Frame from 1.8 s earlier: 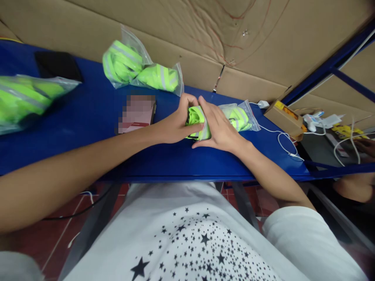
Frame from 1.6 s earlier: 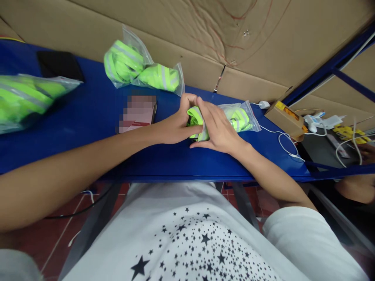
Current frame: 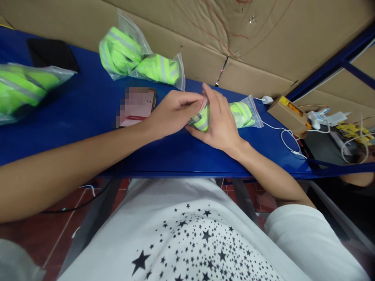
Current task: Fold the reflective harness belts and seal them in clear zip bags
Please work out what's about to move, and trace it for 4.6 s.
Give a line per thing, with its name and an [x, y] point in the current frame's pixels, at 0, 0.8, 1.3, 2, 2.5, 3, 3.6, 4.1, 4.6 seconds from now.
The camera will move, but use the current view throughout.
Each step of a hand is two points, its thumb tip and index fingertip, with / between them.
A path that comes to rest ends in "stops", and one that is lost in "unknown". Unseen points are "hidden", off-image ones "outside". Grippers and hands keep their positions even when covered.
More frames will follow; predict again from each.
neon reflective harness belt: [201, 117] [217, 98] [209, 122] [204, 126] [181, 145] [174, 156] [179, 155] [178, 147] [170, 131]
clear zip bag: [203, 116] [215, 100] [213, 110] [204, 115] [187, 138] [181, 152] [186, 151] [184, 141] [174, 126]
left hand: [207, 102]/[204, 117] [219, 113]/[223, 83] [220, 108]/[229, 90] [213, 108]/[216, 104] [211, 120]/[208, 126] [210, 139]/[207, 141] [212, 129]/[208, 136] [201, 101]/[195, 120] [187, 79]/[187, 97]
right hand: [186, 128]/[199, 83] [238, 92]/[223, 56] [232, 96]/[227, 82] [233, 89]/[227, 93] [208, 119]/[206, 114] [200, 125]/[201, 127] [203, 117]/[208, 127] [210, 107]/[208, 127] [201, 115]/[209, 122]

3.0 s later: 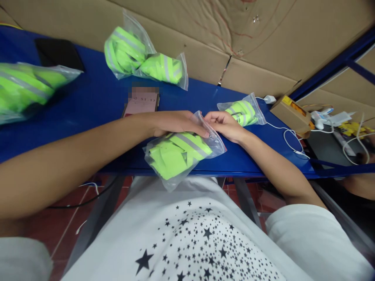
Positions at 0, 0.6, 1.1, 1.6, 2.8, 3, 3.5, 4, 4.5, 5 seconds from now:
neon reflective harness belt: [177, 155] [182, 154] [180, 146] [173, 129] [175, 129] [174, 133] [175, 136] [179, 140] [182, 144] [185, 149]
clear zip bag: [184, 151] [189, 150] [187, 140] [177, 125] [178, 122] [177, 127] [179, 130] [182, 135] [185, 139] [187, 143]
left hand: [213, 138]/[209, 140] [215, 128]/[210, 135] [204, 100]/[198, 119] [190, 78]/[189, 96] [190, 76]/[187, 97] [197, 98]/[192, 99] [195, 103]/[193, 103] [199, 108]/[196, 109] [203, 112]/[199, 114] [207, 118]/[203, 119]
right hand: [202, 124]/[203, 126] [206, 116]/[211, 126] [213, 106]/[210, 126] [204, 114]/[212, 121] [209, 119]/[212, 119] [209, 119]/[210, 119] [206, 119]/[208, 120] [207, 120]/[208, 121] stops

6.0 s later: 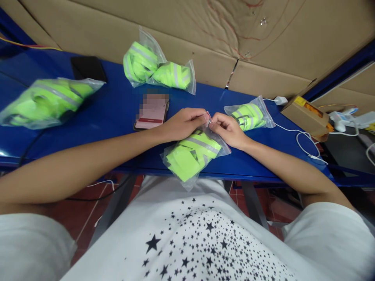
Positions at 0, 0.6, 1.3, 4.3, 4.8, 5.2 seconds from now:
neon reflective harness belt: [192, 156] [193, 136] [215, 88] stops
clear zip bag: [195, 151] [195, 131] [220, 89] stops
left hand: [212, 117]/[203, 127] [194, 90]/[198, 97] [203, 128]/[205, 128] unknown
right hand: [207, 125]/[213, 130] [217, 111]/[214, 116] [206, 139]/[201, 137] unknown

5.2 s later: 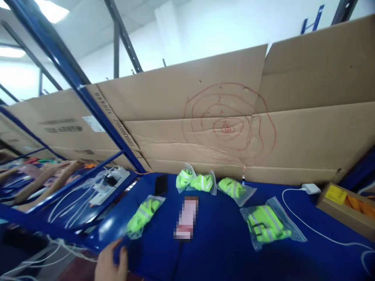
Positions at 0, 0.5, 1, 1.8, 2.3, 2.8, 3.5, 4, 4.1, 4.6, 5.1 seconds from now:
neon reflective harness belt: [143, 215] [148, 198] [213, 179] [217, 185] [215, 186] [222, 189] [222, 192] [223, 194] [223, 194] [219, 191] [215, 171]
clear zip bag: [144, 215] [149, 196] [217, 177] [219, 183] [216, 185] [222, 191] [223, 194] [224, 195] [223, 195] [219, 191] [209, 167]

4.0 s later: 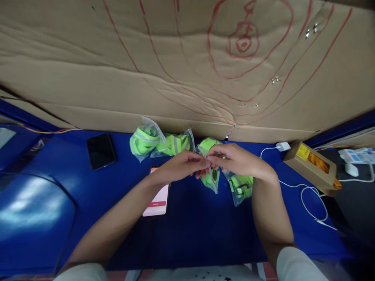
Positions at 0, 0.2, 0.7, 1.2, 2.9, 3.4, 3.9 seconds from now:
neon reflective harness belt: [209, 164] [209, 164] [203, 161] [200, 135] hidden [221, 174] [221, 174]
clear zip bag: [210, 165] [210, 166] [203, 161] [186, 128] hidden hidden [270, 159]
left hand: [213, 164]/[208, 175] [213, 166]/[210, 175] [197, 155]/[195, 164] [158, 124]/[161, 139] [180, 167]/[181, 155] [187, 174]/[189, 162] [208, 201]/[208, 187]
right hand: [207, 160]/[210, 166] [208, 161]/[210, 166] [210, 153]/[216, 155] [213, 130]/[207, 134] unknown

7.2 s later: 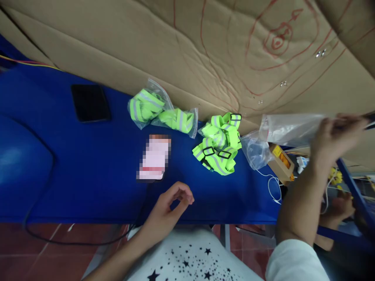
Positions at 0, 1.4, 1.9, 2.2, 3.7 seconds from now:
clear zip bag: [291, 130] [261, 160] stops
left hand: [192, 194]/[189, 200] [234, 143]/[223, 150] [223, 139]/[219, 144] [224, 138]/[217, 143] [215, 94]/[209, 114]
right hand: [308, 130]/[325, 120] [226, 131]/[227, 129] [223, 140]/[223, 141] [220, 139]/[221, 142] unknown

